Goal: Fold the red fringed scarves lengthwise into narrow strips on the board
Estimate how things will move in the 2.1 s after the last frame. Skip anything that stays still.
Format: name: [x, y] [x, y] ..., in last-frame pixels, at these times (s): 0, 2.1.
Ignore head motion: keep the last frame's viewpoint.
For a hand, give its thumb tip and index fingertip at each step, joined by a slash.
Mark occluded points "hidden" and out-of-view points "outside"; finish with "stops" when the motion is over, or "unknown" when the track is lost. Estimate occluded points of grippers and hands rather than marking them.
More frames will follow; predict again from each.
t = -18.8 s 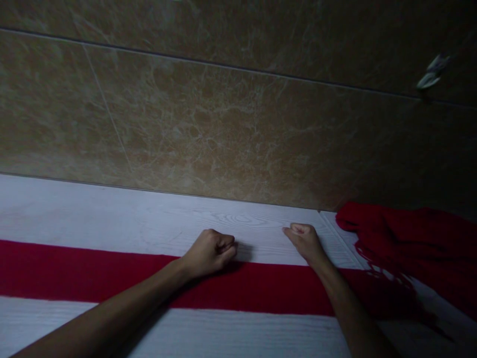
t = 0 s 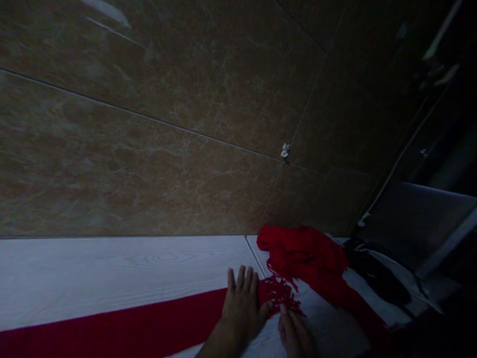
red fringed scarf: [142, 329] outside
left hand: [274, 299]/[257, 274] [34, 337]/[76, 343]
right hand: [283, 309]/[276, 321] [188, 305]/[171, 298]

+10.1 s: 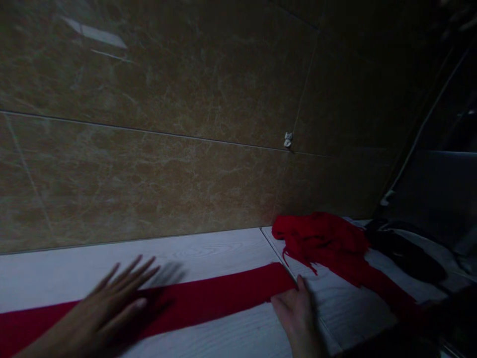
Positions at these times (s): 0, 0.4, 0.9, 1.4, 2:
red fringed scarf: [175, 305] [199, 301] stops
left hand: [156, 314]/[173, 277] [181, 326]/[198, 287] [182, 326]/[198, 287] [183, 328]/[198, 287] [180, 335]/[197, 290]
right hand: [293, 270]/[278, 269] [294, 268]/[278, 263] [288, 259]/[279, 258] [264, 258]/[268, 267] [277, 268]/[275, 275]

